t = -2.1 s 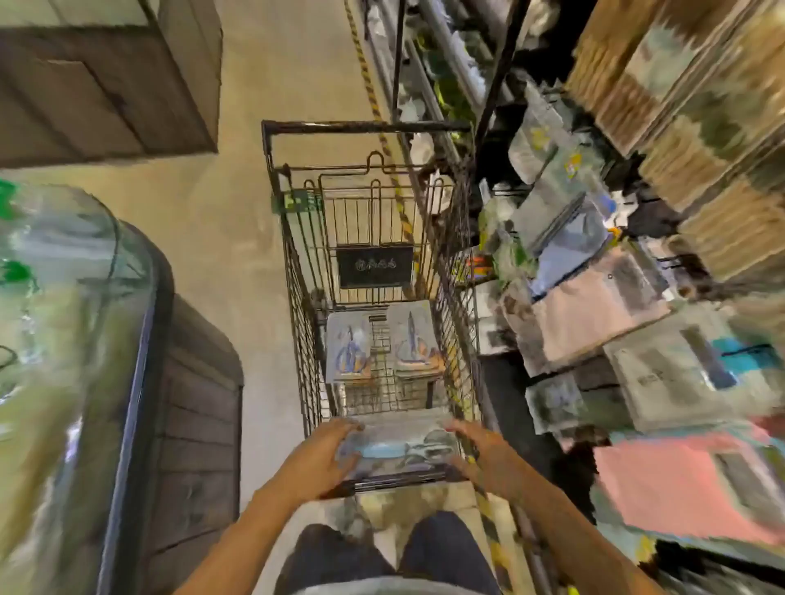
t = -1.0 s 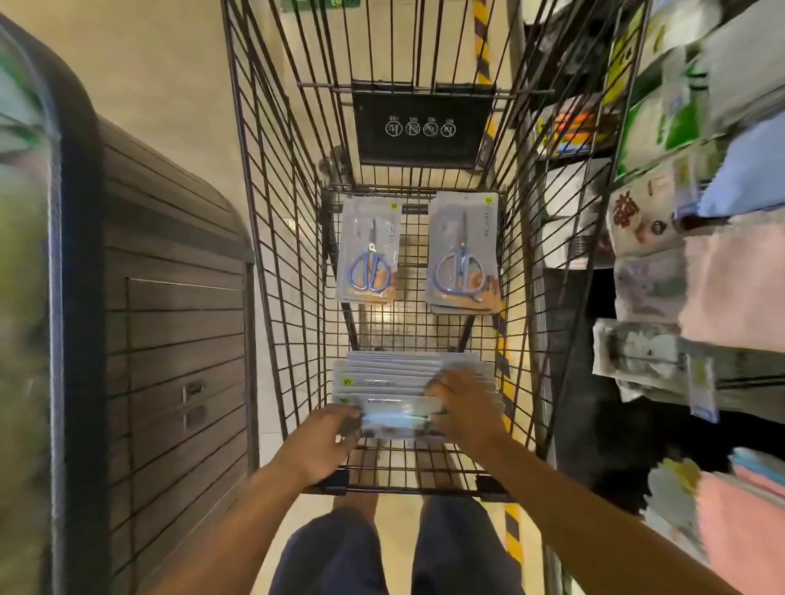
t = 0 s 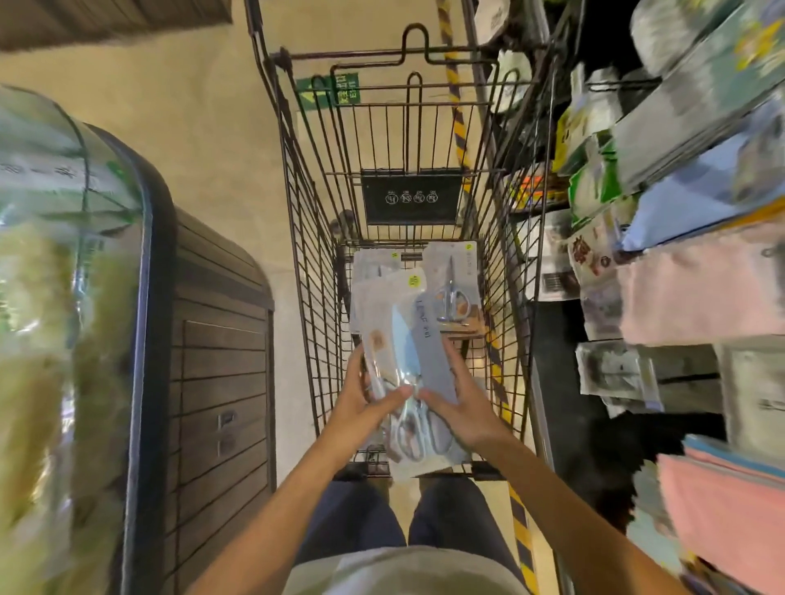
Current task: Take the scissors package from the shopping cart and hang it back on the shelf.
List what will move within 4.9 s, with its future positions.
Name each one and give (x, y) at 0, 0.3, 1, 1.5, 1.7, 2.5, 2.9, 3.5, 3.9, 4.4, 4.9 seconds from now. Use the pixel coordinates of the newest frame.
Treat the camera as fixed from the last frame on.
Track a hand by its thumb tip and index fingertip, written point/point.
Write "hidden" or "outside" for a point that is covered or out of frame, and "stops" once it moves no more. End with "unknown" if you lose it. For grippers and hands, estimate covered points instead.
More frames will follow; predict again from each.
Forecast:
light blue scissors package: (407, 372) (381, 377) (365, 375) (354, 342) (350, 345) (401, 594) outside hidden hidden hidden hidden
light blue scissors package: (395, 417) (395, 417) (423, 411) (462, 344) (491, 349) outside hidden hidden hidden hidden hidden
left hand: (409, 393)/(377, 343) (392, 391)/(361, 343) (368, 390)/(347, 345) (351, 358)/(317, 297) (350, 353)/(299, 278) (399, 591)/(409, 477) outside unknown
right hand: (419, 391)/(440, 338) (444, 399)/(446, 358) (432, 422)/(427, 403) (471, 357)/(502, 300) (490, 358)/(536, 294) outside outside unknown

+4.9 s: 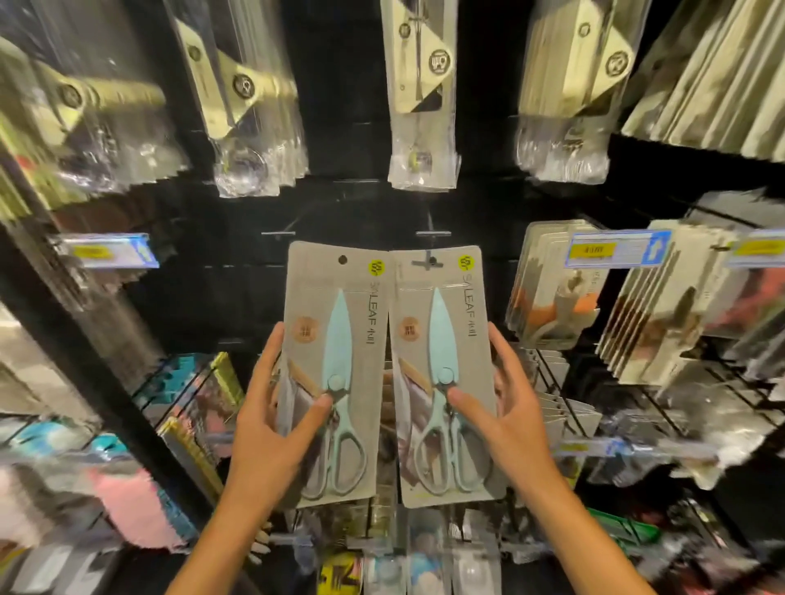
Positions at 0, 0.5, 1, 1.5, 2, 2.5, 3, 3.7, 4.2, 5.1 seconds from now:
light blue scissors package: (335, 372) (324, 360) (318, 341) (315, 326) (310, 339) (353, 365) (414, 361) (425, 331) (431, 289) (424, 289)
light blue scissors package: (443, 374) (425, 378) (414, 337) (424, 288) (402, 270) (402, 270) (402, 270) (402, 270) hidden hidden
left hand: (333, 396)/(282, 323) (323, 383)/(268, 311) (320, 366)/(263, 295) (316, 349)/(260, 273) (313, 360)/(258, 290) (359, 385)/(309, 312) (419, 390)/(368, 299) (418, 353)/(384, 289) (434, 313)/(396, 255) (233, 514)/(230, 463)
right hand: (449, 392)/(488, 327) (448, 374)/(486, 310) (437, 345)/(474, 289) (428, 299)/(466, 251) (418, 358)/(428, 318) (407, 378)/(415, 320) (459, 376)/(471, 320) (451, 354)/(469, 298) (422, 316)/(449, 253) (317, 479)/(296, 447)

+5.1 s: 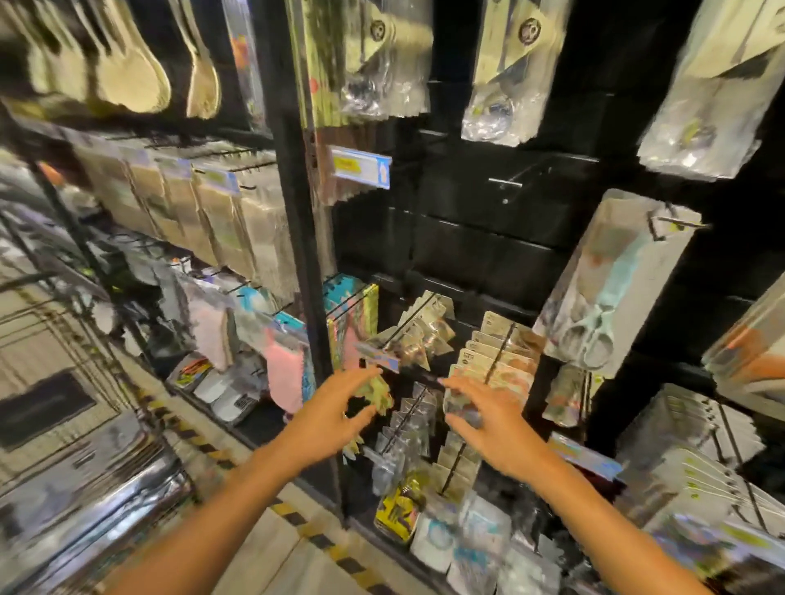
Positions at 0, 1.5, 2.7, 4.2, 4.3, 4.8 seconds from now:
light blue scissors package: (92, 515) (92, 515) (92, 515) (31, 476) (26, 478) (6, 515)
dark blue scissors package: hidden hidden hidden (84, 446) (84, 446) (105, 499)
left hand: (369, 410)/(377, 370) (48, 518)/(50, 498) (48, 539)/(57, 532) (31, 476)/outside (27, 481)/outside (9, 521)/outside
right hand: (442, 417)/(432, 383) (145, 455)/(133, 452) (117, 491)/(112, 485) (52, 477)/(56, 455) (56, 476)/(54, 456) (114, 516)/(105, 494)

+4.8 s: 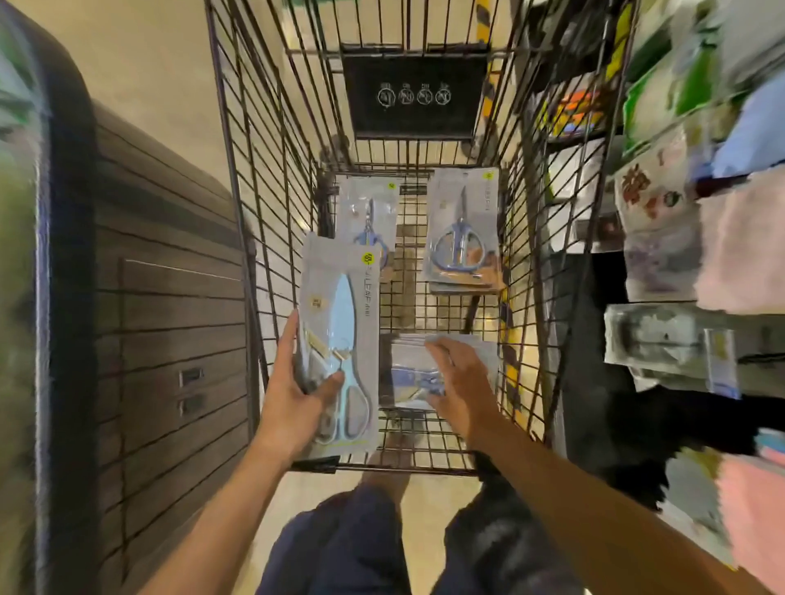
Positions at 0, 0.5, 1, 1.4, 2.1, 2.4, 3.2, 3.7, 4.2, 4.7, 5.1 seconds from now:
light blue scissors package: (340, 347) (341, 354) (304, 307) (343, 314) outside hidden hidden hidden hidden hidden hidden
dark blue scissors package: (429, 378) (429, 372) (455, 332) (659, 509) hidden hidden hidden hidden hidden hidden hidden
left hand: (340, 378)/(300, 313) (340, 383)/(302, 316) (296, 366)/(233, 270) (313, 431)/(197, 226) unknown
right hand: (425, 403)/(429, 349) (425, 401)/(427, 350) (433, 364)/(494, 269) (586, 520)/(754, 404) unknown

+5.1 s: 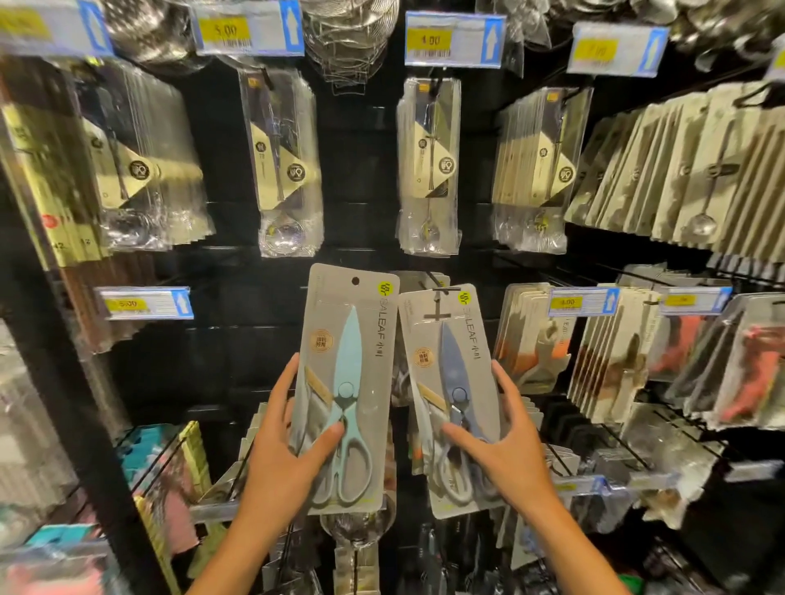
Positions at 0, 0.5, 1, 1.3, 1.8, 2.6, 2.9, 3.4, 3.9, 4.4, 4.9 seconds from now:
light blue scissors package: (347, 388) (358, 371) (356, 350) (352, 348) (361, 356) (426, 411) (438, 402) (431, 377) (418, 351) (420, 336) (420, 336)
dark blue scissors package: (454, 396) (454, 397) (432, 359) (427, 348) (421, 283) (421, 283) (421, 283) (421, 283) hidden hidden hidden
left hand: (344, 425)/(300, 356) (358, 407)/(319, 340) (358, 383)/(317, 321) (355, 380)/(311, 317) (362, 390)/(319, 327) (431, 445)/(385, 354) (442, 431)/(395, 345) (428, 408)/(397, 342) (419, 379)/(392, 324) (382, 425)/(368, 381) outside
right hand: (445, 428)/(490, 360) (444, 424)/(489, 359) (421, 381)/(467, 333) (413, 375)/(463, 324) (412, 381)/(428, 334) (455, 423)/(472, 366) (469, 410)/(482, 357) (446, 396)/(472, 340) (429, 377)/(457, 322) (428, 405)/(428, 371) outside/(258, 574)

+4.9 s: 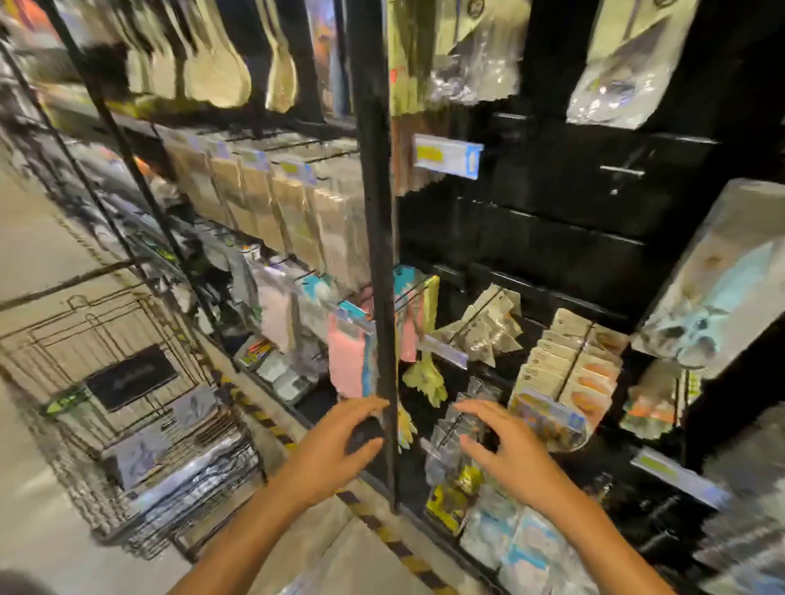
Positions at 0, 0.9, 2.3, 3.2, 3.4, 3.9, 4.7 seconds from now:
dark blue scissors package: (190, 481) (190, 481) (190, 481) (185, 485) (175, 478) (143, 441) (131, 481)
left hand: (387, 437)/(394, 400) outside/(94, 580) (123, 486)/(127, 479) (159, 511)/(163, 506) (155, 501)/(159, 496) (143, 444)/(118, 445) (135, 483)/(109, 478)
right hand: (463, 437)/(453, 407) (209, 526)/(192, 508) (189, 432)/(188, 428) (200, 483)/(186, 467) (191, 474)/(183, 457) (146, 451)/(155, 433) (202, 488)/(201, 469)

